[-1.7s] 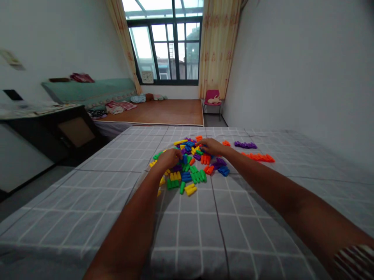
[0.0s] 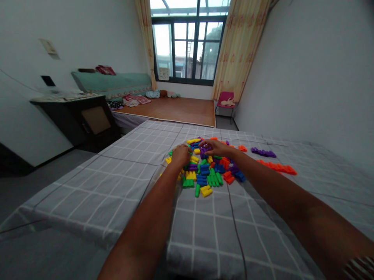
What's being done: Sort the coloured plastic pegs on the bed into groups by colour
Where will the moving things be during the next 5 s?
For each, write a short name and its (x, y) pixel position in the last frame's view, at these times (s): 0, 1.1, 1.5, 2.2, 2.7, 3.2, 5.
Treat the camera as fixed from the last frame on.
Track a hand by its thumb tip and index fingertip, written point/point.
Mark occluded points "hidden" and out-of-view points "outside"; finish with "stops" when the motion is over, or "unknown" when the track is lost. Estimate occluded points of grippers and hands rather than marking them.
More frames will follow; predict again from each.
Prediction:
right hand: (205, 155)/(199, 148) (226, 149)/(220, 147) (204, 166)/(197, 159) (225, 142)/(224, 141) (222, 147)/(219, 147) unknown

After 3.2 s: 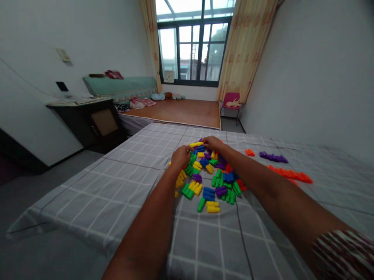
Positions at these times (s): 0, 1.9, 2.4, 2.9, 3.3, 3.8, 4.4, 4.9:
purple peg block: hidden hidden (227, 155) (257, 148) (264, 158) stops
left hand: (188, 153)/(193, 151) (196, 155)/(200, 155) (200, 160)/(204, 160) stops

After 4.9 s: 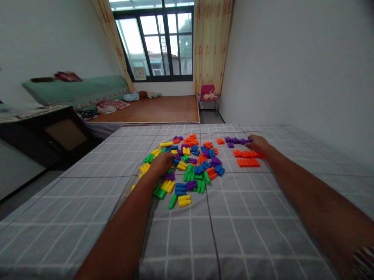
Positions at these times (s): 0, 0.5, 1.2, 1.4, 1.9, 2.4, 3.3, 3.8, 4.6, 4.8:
purple peg block: (216, 161) (213, 161) (234, 138) (240, 142) (237, 147) stops
purple peg block: hidden hidden hidden hidden hidden (205, 154) (200, 156) (244, 140) (250, 146) (246, 145)
right hand: (245, 145)/(248, 139) (212, 163)/(213, 161) (231, 144)/(233, 140) (238, 145)/(242, 143) (240, 144)/(237, 139) (239, 146)/(237, 144) (204, 158)/(198, 157) (245, 143)/(244, 140) (249, 148)/(249, 146) (244, 146)/(245, 143)

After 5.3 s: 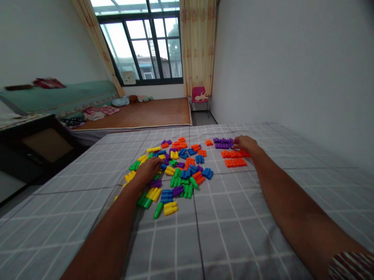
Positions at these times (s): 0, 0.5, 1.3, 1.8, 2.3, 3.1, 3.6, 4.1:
purple peg block: hidden (199, 168) (199, 169) (231, 139) (237, 141) (236, 146) stops
left hand: (160, 164)/(164, 165) (160, 165)/(164, 165) (160, 165)/(166, 165) (161, 164)/(165, 165) (161, 165)/(164, 165) (161, 165)/(165, 165) (167, 174)/(170, 171) (155, 168)/(159, 166)
right hand: (234, 146)/(234, 144) (239, 144)/(240, 141) (201, 173)/(197, 170) (231, 142)/(233, 141) (235, 143)/(238, 143) (236, 147)/(238, 147) (199, 154)/(197, 154) unknown

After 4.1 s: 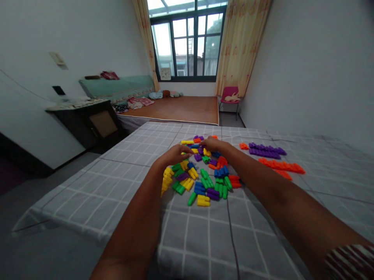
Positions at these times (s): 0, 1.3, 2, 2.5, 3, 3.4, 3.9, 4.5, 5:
purple peg block: hidden (287, 146) (286, 155) (287, 157) stops
yellow peg block: hidden hidden hidden hidden hidden hidden (172, 185) (276, 187) (275, 189)
left hand: (191, 157)/(193, 157) (194, 158)/(194, 157) (194, 159)/(195, 160) (178, 135)/(178, 134) (172, 136)/(173, 137) (163, 134)/(164, 134) (163, 135)/(164, 134) (201, 143)/(199, 143) (207, 162)/(207, 161)

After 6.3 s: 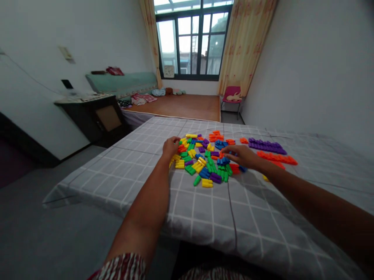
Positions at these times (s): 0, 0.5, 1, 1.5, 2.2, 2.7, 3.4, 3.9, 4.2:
yellow peg block: hidden (191, 151) (286, 179) (279, 176) stops
yellow peg block: hidden hidden hidden hidden (192, 136) (192, 136) (187, 135) (213, 138) (273, 144)
yellow peg block: hidden hidden hidden hidden hidden hidden (181, 143) (188, 140) (193, 143)
left hand: (178, 143)/(181, 141) (180, 143)/(182, 142) (181, 143)/(182, 141) (181, 144)/(183, 142) (174, 133)/(177, 129) (171, 141)/(175, 138) (181, 145)/(182, 144) (190, 140)/(190, 138) (196, 146)/(195, 144)
right hand: (225, 156)/(222, 155) (193, 156)/(187, 146) (291, 183)/(279, 175) (281, 182)/(272, 173) (199, 172)/(191, 170) (189, 158)/(188, 158) (191, 137)/(188, 135) (211, 140)/(210, 138) (271, 147)/(265, 143)

